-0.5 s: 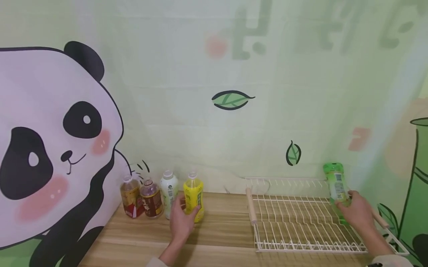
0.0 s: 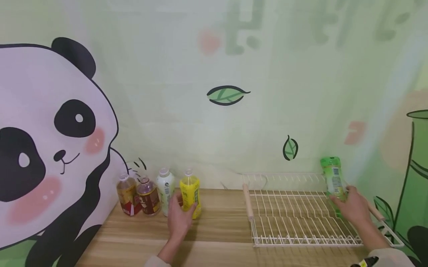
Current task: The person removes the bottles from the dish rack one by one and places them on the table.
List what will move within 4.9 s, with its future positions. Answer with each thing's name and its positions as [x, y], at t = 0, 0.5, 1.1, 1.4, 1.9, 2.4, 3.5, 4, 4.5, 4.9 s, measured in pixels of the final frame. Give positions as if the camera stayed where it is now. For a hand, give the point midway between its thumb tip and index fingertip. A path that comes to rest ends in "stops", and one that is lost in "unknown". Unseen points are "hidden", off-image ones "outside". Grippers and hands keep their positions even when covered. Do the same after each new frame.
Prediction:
green bottle: [334, 183] [334, 183] [333, 182] [331, 182] [329, 182] [322, 176] [273, 176] [257, 191] [255, 198] [255, 200]
left hand: [189, 194] [189, 194] [188, 194] [186, 193] [186, 196] [187, 203] [229, 189] [242, 184] [244, 190] [242, 194]
right hand: [329, 187] [329, 188] [328, 188] [326, 189] [326, 190] [321, 184] [279, 181] [265, 190] [260, 194] [258, 195]

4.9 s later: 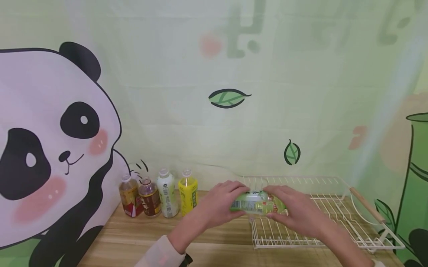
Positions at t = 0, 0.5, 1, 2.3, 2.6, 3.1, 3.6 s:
green bottle: [255, 202] [254, 205] [244, 193] [221, 194] [220, 194] stops
left hand: [243, 196] [243, 199] [232, 191] [217, 190] [216, 190] stops
right hand: [258, 197] [257, 198] [265, 186] [262, 232] stops

